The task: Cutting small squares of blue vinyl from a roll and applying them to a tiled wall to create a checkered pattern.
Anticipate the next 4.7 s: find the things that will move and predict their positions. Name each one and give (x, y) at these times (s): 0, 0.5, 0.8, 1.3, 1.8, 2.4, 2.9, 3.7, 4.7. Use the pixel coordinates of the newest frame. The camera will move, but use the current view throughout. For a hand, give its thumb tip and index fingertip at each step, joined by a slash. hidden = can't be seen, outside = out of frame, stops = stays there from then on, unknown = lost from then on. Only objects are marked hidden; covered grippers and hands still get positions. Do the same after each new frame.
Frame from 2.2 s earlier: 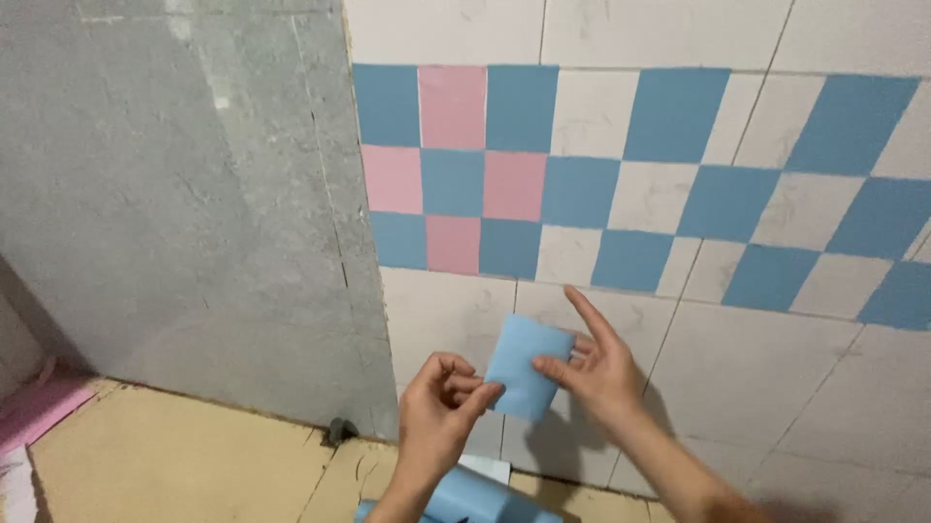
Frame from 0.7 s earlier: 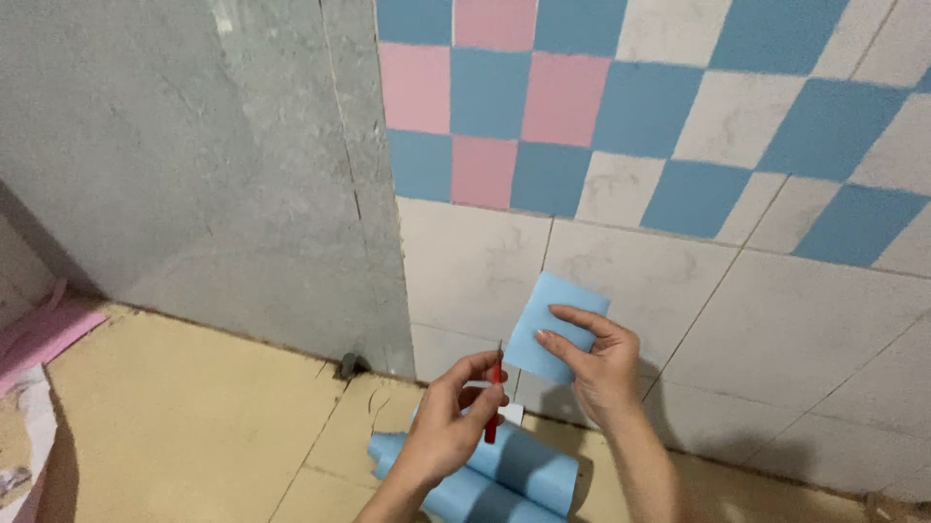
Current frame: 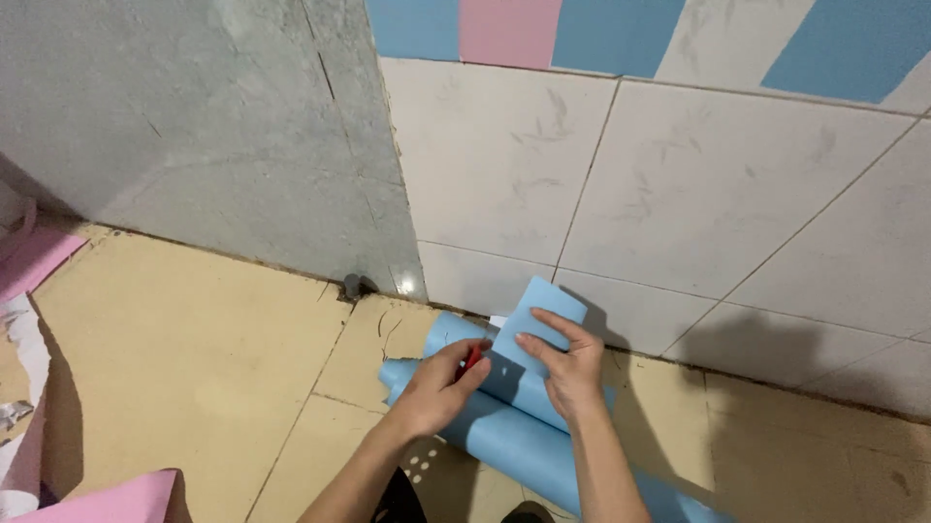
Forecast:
small blue vinyl square: (538, 327) (541, 323) (541, 323) (543, 325) (537, 326) (534, 329) (534, 333) (524, 338) (516, 343)
red-handled snips: (471, 359) (483, 355) (483, 353) (484, 357) (482, 352) (478, 350) (481, 349) (480, 345) (477, 332)
left hand: (484, 364)/(484, 349) (489, 368)/(491, 355) (487, 366)/(489, 351) (495, 362)/(491, 350) (487, 365)/(493, 346) (486, 363)/(491, 348) (489, 351)/(487, 336) (491, 346)/(488, 330) (485, 335)/(484, 321)
right hand: (523, 345)/(532, 314) (523, 342)/(535, 312) (526, 341)/(536, 312) (521, 334)/(541, 311) (520, 342)/(530, 318) (519, 339)/(526, 322) (506, 335)/(521, 321) (496, 345)/(509, 330) (488, 359)/(493, 342)

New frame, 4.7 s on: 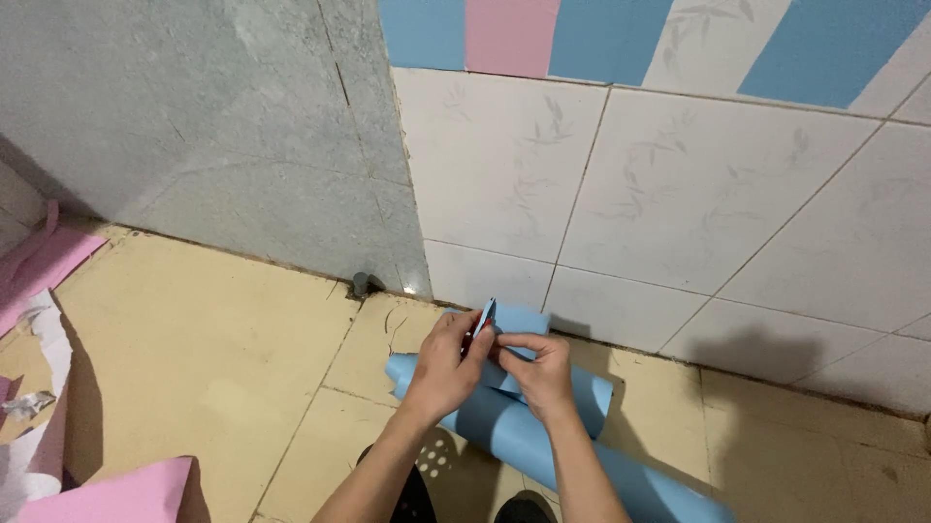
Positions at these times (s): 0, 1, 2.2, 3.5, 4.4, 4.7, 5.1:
small blue vinyl square: (516, 338) (520, 336) (521, 330) (540, 318) (557, 303) stops
red-handled snips: (479, 325) (453, 334) (438, 327) (447, 324) (486, 329) stops
left hand: (486, 327)/(485, 316) (489, 352)/(475, 357) (477, 332)/(469, 336) (494, 327)/(485, 320) (496, 341)/(503, 329) (486, 343)/(497, 327) (483, 343)/(496, 327)
right hand: (489, 354)/(494, 337) (537, 317)/(564, 278) (558, 304)/(563, 284) (537, 317)/(551, 290) (544, 309)/(552, 291) (550, 308)/(557, 289) (542, 308)/(547, 291)

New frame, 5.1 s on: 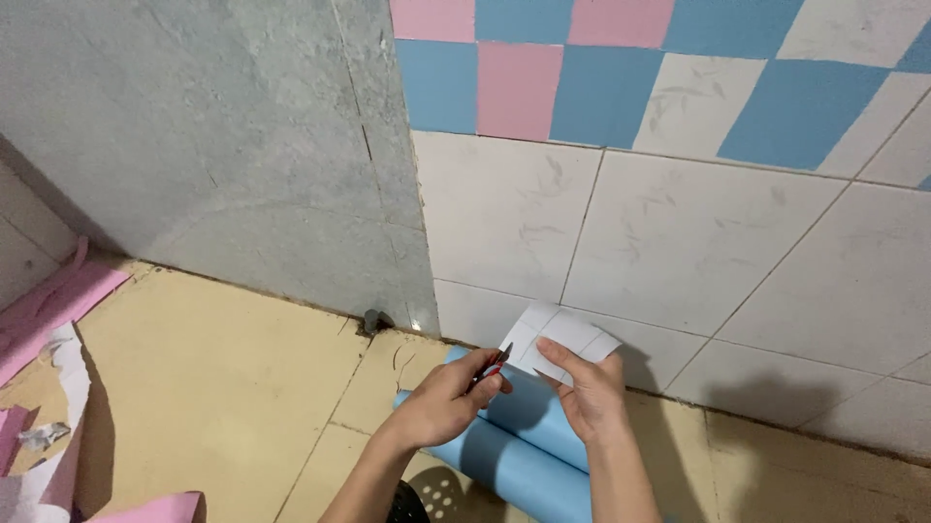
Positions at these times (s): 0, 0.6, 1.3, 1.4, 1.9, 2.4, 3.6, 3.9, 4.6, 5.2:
small blue vinyl square: (557, 344) (565, 344) (563, 341) (557, 343) (550, 346) (545, 345) (536, 356) (542, 359) (528, 367) (514, 351)
red-handled snips: (490, 369) (486, 370) (487, 369) (489, 370) (487, 364) (489, 360) (487, 349) (486, 353) (482, 346) (444, 341)
left hand: (492, 381)/(504, 365) (489, 382)/(500, 375) (488, 384)/(499, 375) (491, 383)/(502, 368) (492, 376)/(502, 365) (490, 373)/(501, 356) (489, 367)/(498, 345) (489, 368)/(494, 347) (484, 359)/(492, 357) (493, 345)/(482, 355)
right hand: (549, 348)/(553, 331) (558, 346)/(565, 330) (556, 346)/(564, 327) (549, 348)/(557, 331) (539, 353)/(547, 335) (534, 353)/(538, 335) (518, 368)/(528, 346) (521, 366)/(531, 349) (513, 376)/(518, 355) (547, 347)/(561, 300)

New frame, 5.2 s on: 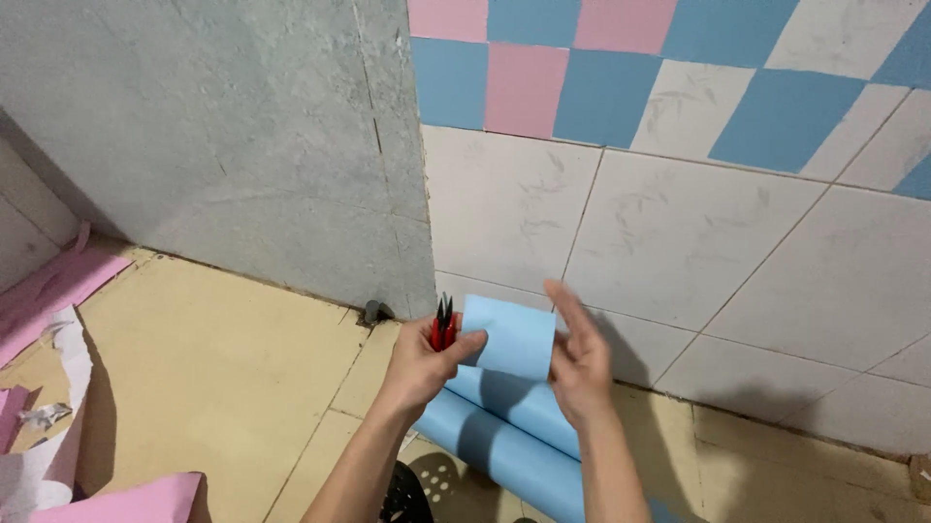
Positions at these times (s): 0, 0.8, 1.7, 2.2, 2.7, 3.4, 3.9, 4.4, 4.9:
small blue vinyl square: (509, 338) (530, 313) (556, 326) (554, 327) (548, 329) (550, 329) (547, 332) (540, 335) (535, 338)
red-handled snips: (442, 327) (473, 343) (487, 357) (487, 354) (485, 355) (486, 352) (482, 353) (483, 346) (483, 343)
left hand: (490, 331)/(478, 341) (513, 343)/(494, 370) (500, 370)/(502, 377) (499, 367)/(498, 381) (497, 367)/(493, 382) (495, 367)/(487, 379) (491, 364)/(482, 379) (491, 359)/(479, 373) (490, 357)/(480, 370)
right hand: (541, 335)/(556, 290) (551, 329)/(564, 303) (545, 344)/(566, 300) (543, 345)/(556, 311) (536, 347)/(549, 312) (538, 348)/(549, 315) (536, 351)/(547, 316) (525, 355)/(533, 322) (517, 359)/(526, 326)

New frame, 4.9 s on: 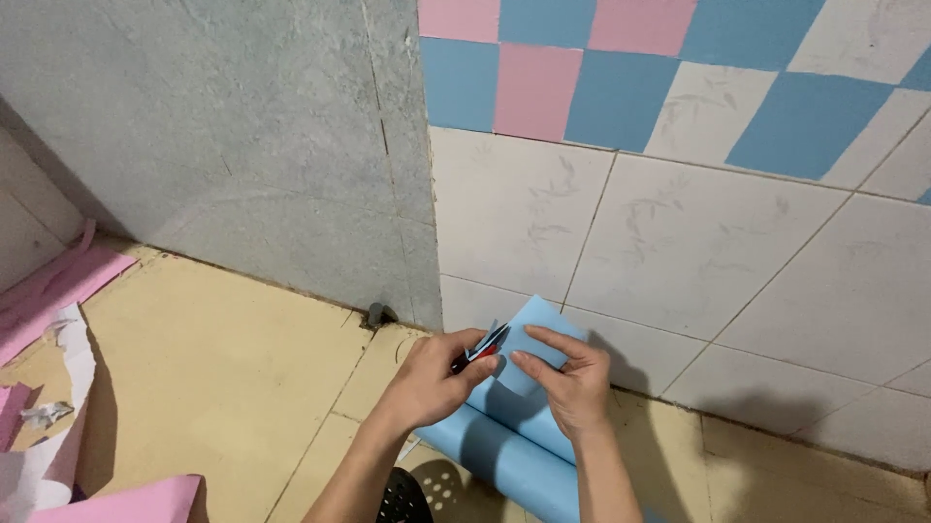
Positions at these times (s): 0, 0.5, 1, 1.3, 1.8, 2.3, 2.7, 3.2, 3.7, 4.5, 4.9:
small blue vinyl square: (537, 344) (537, 347) (532, 349) (529, 352) (508, 370) (532, 332) (534, 341) (666, 308) (689, 345) (599, 336) (592, 356)
red-handled snips: (483, 349) (485, 348) (482, 348) (481, 347) (447, 337) (456, 346) (464, 344) (565, 314) (601, 322) (535, 311) (524, 321)
left hand: (491, 363)/(480, 376) (492, 364)/(485, 376) (490, 362)/(476, 378) (489, 359)/(475, 377) (479, 342)/(475, 349) (482, 352)/(468, 363) (502, 349)/(484, 354) (618, 320)/(602, 333) (656, 327)/(650, 321) (550, 318)/(564, 302) (566, 324)/(555, 328)
right hand: (519, 365)/(528, 331) (519, 365)/(527, 333) (513, 369)/(520, 337) (510, 370)/(515, 340) (503, 384)/(502, 353) (564, 329)/(581, 302) (572, 338)/(576, 328) (820, 311)/(767, 293) (663, 363)/(670, 335) (585, 355)/(597, 313) (585, 364)/(587, 332)

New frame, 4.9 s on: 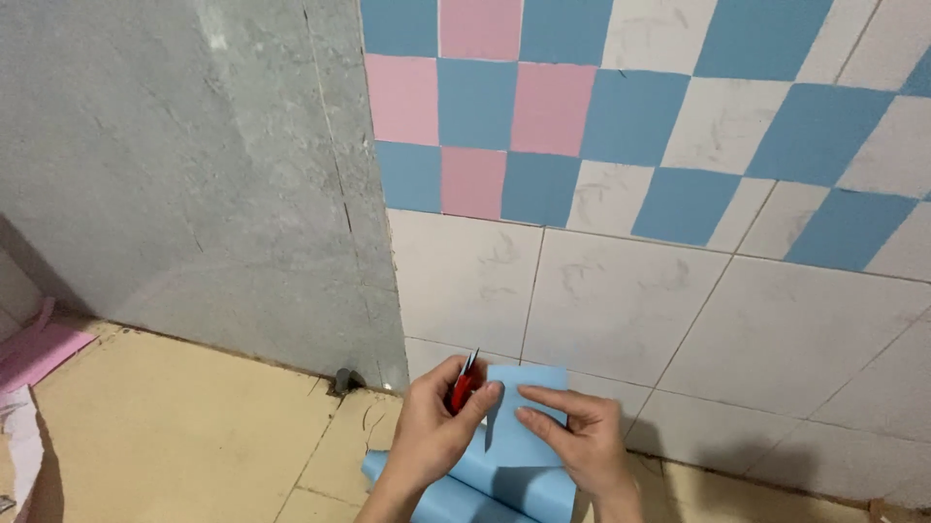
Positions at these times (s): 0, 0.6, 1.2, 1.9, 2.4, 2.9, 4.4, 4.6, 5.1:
small blue vinyl square: (525, 415) (518, 410) (570, 379) (545, 425) (694, 366) (761, 361) (581, 267) stops
red-handled snips: (461, 386) (449, 390) (485, 407) (472, 424) hidden hidden hidden hidden hidden
left hand: (497, 388)/(489, 392) (489, 394)/(479, 400) (517, 407)/(510, 407) (480, 438)/(480, 433) unknown
right hand: (523, 422)/(524, 392) (514, 427)/(512, 402) (578, 381)/(566, 379) (542, 439)/(536, 417) (715, 388)/(723, 379) (790, 389)/(787, 373) (586, 340)/(570, 300) (591, 323)/(577, 273) (592, 317)/(579, 273)

